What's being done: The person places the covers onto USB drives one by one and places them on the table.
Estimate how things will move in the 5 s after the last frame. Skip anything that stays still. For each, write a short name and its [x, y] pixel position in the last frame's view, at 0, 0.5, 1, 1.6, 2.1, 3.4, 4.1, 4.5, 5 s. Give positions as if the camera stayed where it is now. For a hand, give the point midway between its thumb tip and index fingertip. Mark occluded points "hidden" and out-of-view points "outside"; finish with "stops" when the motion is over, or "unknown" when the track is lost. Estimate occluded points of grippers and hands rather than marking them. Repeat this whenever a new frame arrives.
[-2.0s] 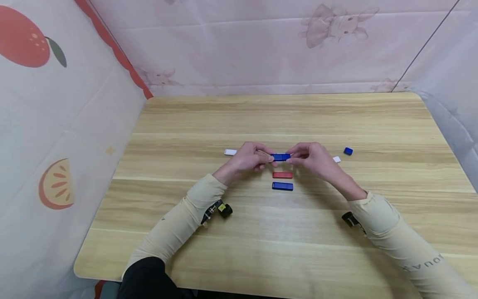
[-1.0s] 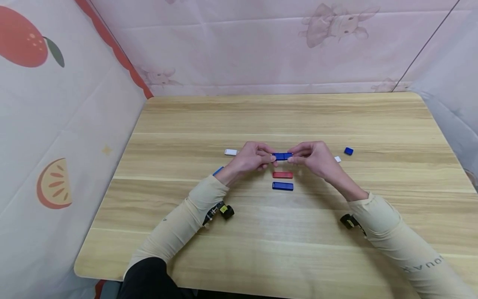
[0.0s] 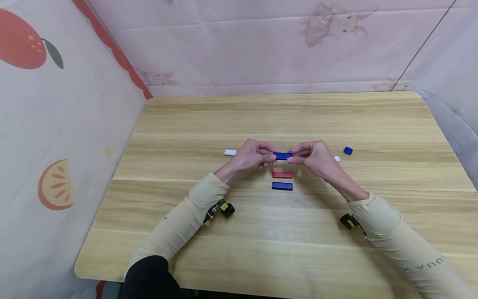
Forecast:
left hand: [274, 156] [272, 156] [274, 157] [274, 157] [273, 160] [274, 166] [271, 161] [262, 152] [249, 150]

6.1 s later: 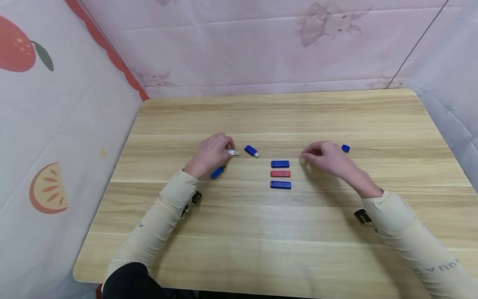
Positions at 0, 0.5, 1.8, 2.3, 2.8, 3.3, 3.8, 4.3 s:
white USB drive: [232, 152] [232, 153] [230, 152] [230, 150] [232, 148] [237, 148] [247, 153] [252, 153]
white USB cap: hidden hidden [334, 156] [334, 156] [334, 153] [325, 151] [315, 151] [305, 152]
left hand: [229, 152] [227, 154] [224, 154] [224, 153] [227, 150] [231, 151] [239, 153] [246, 154]
right hand: [299, 155] [313, 154] [330, 156] [328, 158] [328, 156] [320, 154] [310, 154] [301, 154]

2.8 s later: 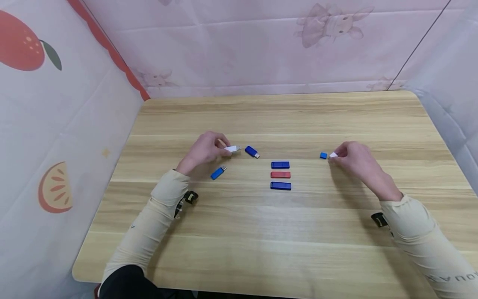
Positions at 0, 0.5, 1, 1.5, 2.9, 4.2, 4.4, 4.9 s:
white USB drive: [232, 149] [237, 149] [247, 154] [252, 154] [269, 155] [275, 157] stops
white USB cap: [334, 154] [326, 153] [315, 153] [305, 153] [287, 156] stops
left hand: [227, 151] [231, 151] [239, 154] [245, 155] [261, 157] [267, 158] stops
right hand: [328, 157] [320, 156] [310, 155] [301, 156] [284, 158] [280, 159] stops

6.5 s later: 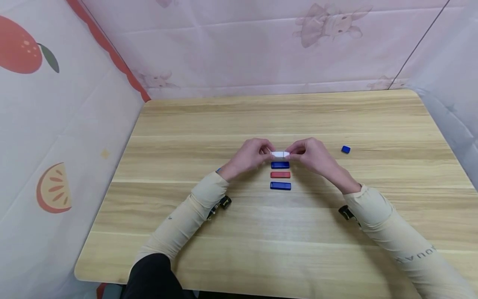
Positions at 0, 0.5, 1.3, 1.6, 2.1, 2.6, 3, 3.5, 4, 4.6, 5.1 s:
left hand: [271, 156] [271, 155] [270, 156] [269, 154] [255, 153] [237, 153] [221, 165] [212, 175] [212, 175] [214, 172] [215, 170]
right hand: [283, 156] [283, 154] [283, 156] [282, 156] [282, 152] [287, 149] [297, 144] [313, 144] [322, 151] [319, 156] [317, 157]

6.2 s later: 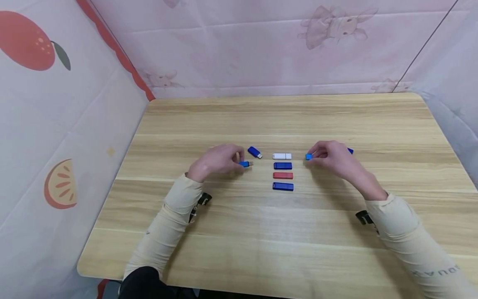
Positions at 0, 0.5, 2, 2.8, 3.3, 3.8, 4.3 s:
light blue USB drive: [244, 164] [254, 162] [273, 159] [275, 159] [277, 160] [279, 158] [280, 154]
light blue USB cap: [308, 156] [300, 159] [288, 158] [287, 160] [287, 160] [289, 158] [289, 154]
left hand: [240, 167] [252, 163] [267, 160] [270, 161] [271, 161] [274, 159] [275, 156]
right hand: [305, 158] [297, 161] [286, 160] [284, 162] [282, 162] [285, 161] [286, 155]

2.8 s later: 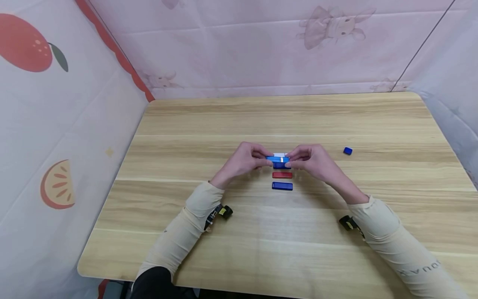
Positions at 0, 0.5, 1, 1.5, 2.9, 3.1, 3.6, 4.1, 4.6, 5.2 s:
light blue USB drive: [274, 159] [276, 159] [278, 158] [279, 153] [281, 148] stops
light blue USB cap: [286, 159] [286, 159] [288, 158] [288, 153] [288, 147] stops
left hand: [269, 161] [270, 161] [273, 159] [274, 156] [272, 148] [271, 148] [270, 146] [261, 139] [248, 148] [249, 153]
right hand: [283, 162] [281, 162] [284, 161] [285, 155] [285, 148] [285, 148] [286, 148] [290, 147] [299, 146] [327, 142]

